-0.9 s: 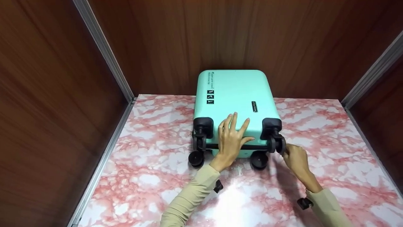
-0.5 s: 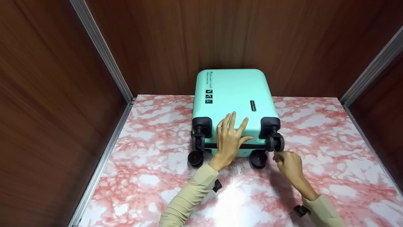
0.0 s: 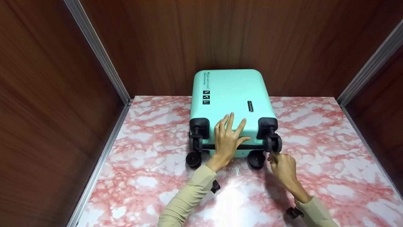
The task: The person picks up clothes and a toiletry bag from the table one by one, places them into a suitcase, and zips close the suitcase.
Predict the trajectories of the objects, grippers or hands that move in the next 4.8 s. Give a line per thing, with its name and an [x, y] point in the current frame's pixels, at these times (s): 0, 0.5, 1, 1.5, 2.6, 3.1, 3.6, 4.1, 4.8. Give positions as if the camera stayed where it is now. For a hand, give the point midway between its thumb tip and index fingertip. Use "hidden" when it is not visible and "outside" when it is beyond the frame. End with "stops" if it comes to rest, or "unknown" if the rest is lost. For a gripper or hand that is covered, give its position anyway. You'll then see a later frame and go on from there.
metal suitcase zipper pull: [269, 153] [257, 152] [245, 151] [239, 154] [239, 155] [239, 155] [239, 152] stops
left hand: [252, 126] [252, 126] [252, 126] [252, 127] [250, 128] [247, 130] [241, 149] [241, 152] [236, 154]

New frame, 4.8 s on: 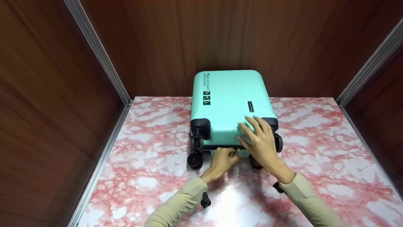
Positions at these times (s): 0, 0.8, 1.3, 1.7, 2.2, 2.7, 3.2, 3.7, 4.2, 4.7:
metal suitcase zipper pull: [237, 151] [236, 150] [232, 150] [228, 151] [225, 150] [221, 150] [214, 150] [208, 149] [204, 149] [189, 149]
left hand: [237, 155] [236, 154] [234, 152] [229, 151] [227, 151] [220, 151] [213, 151] [207, 153] [203, 154] [191, 151]

